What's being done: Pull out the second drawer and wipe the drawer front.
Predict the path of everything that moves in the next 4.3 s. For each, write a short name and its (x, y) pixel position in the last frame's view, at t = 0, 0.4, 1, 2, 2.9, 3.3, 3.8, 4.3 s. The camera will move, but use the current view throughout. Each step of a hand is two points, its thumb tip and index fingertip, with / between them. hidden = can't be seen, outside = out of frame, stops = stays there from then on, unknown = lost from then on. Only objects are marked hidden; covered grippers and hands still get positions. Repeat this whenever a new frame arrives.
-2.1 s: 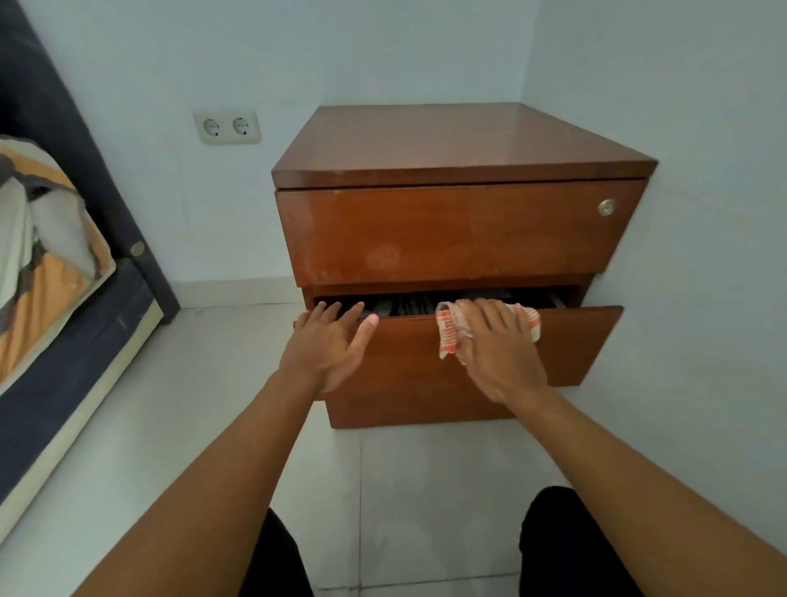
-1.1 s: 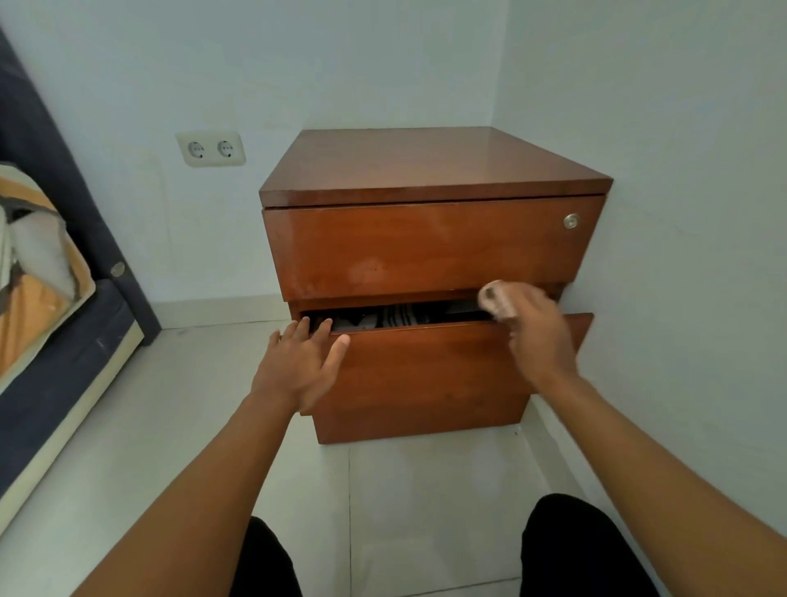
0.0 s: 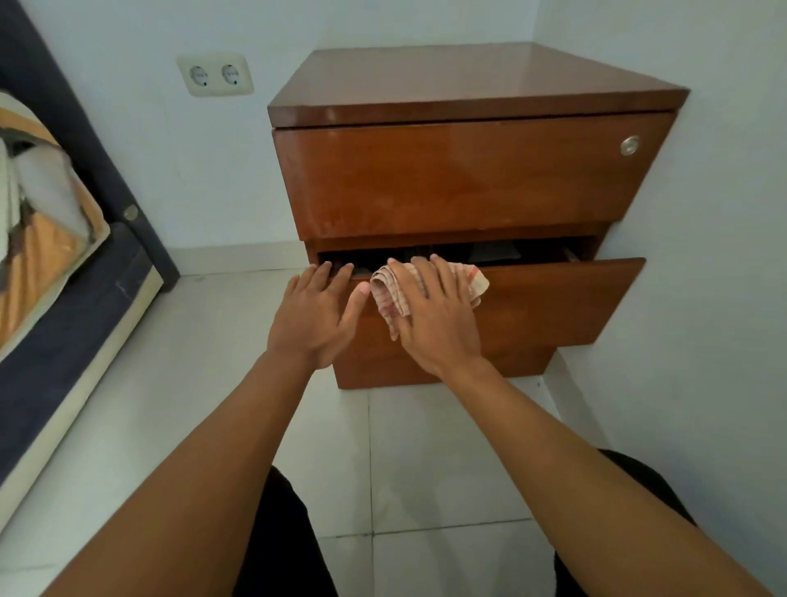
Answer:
red and white checked cloth: (412, 287) (498, 282) (506, 283) (418, 287) (467, 301) (388, 337) (538, 324) (576, 311)
second wooden drawer: (482, 313) (454, 313) (457, 319) (473, 326) (458, 325) (469, 321) (467, 319) (460, 320)
left hand: (361, 285)/(346, 262) (361, 285)/(346, 266) (356, 293)/(344, 279) (355, 298)/(343, 270) (365, 300)/(345, 270) (360, 301)/(344, 268) (366, 300)/(349, 268) (377, 309)/(352, 272)
right hand: (398, 307)/(399, 263) (498, 279)/(501, 259) (502, 279)/(509, 263) (381, 318)/(392, 279) (471, 338)/(459, 310) (371, 374)/(366, 340) (503, 350)/(524, 314) (586, 324)/(584, 298)

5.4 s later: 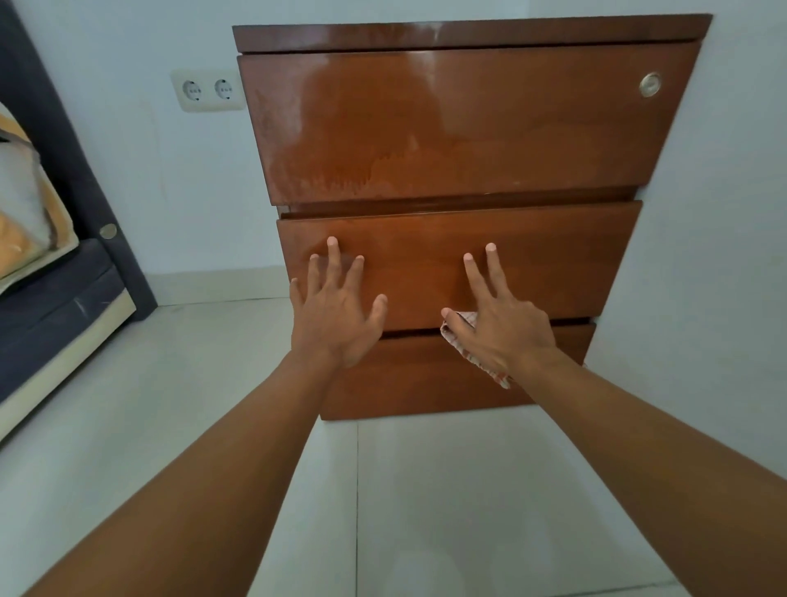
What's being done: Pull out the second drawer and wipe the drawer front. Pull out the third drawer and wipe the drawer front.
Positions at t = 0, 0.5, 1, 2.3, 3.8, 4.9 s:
red and white checked cloth: (469, 345) (483, 397) (474, 393) (355, 370) (515, 359) (371, 366)
third wooden drawer: (437, 374) (436, 369) (439, 370) (441, 389) (456, 393) (435, 394)
left hand: (384, 291)/(360, 254) (358, 354)/(336, 334) (364, 359)/(338, 337) (316, 357)/(321, 357) (368, 366)/(359, 348) (346, 358)/(348, 347)
right hand: (445, 306)/(469, 254) (464, 363)/(484, 326) (457, 367)/(475, 325) (342, 386)/(348, 343) (507, 381)/(515, 336) (340, 405)/(352, 353)

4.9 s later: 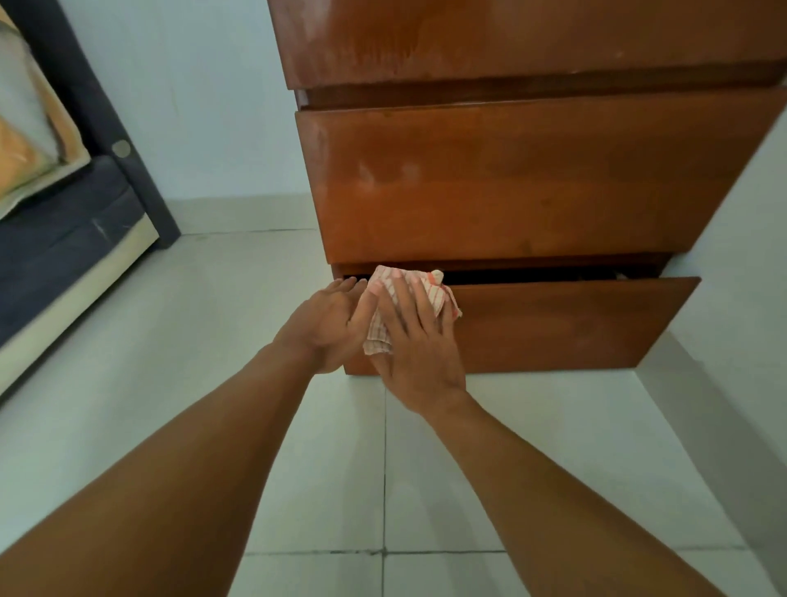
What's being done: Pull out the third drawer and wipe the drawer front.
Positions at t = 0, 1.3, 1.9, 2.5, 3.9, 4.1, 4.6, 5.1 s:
red and white checked cloth: (406, 299) (461, 333) (508, 328) (626, 301) (525, 336) (523, 328) (666, 160) hidden
third wooden drawer: (504, 326) (516, 326) (483, 324) (501, 323) (495, 307) (496, 304) hidden hidden
left hand: (378, 286)/(380, 276) (398, 302)/(365, 278) (400, 312)/(364, 278) (410, 311)/(364, 276) (429, 324)/(401, 268) (435, 324)/(404, 271) (591, 129)/(553, 118) unknown
right hand: (370, 340)/(384, 283) (481, 367)/(457, 320) (489, 356)/(509, 308) (599, 313)/(666, 279) (515, 334)/(538, 267) (513, 322)/(536, 266) (678, 150)/(620, 140) unknown

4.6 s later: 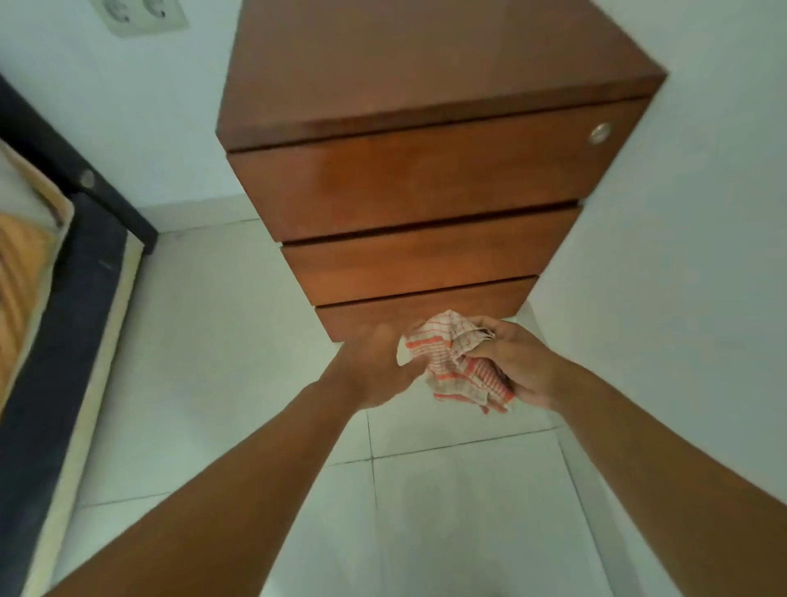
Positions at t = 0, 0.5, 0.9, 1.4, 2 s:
red and white checked cloth: (456, 358) hidden hidden outside outside

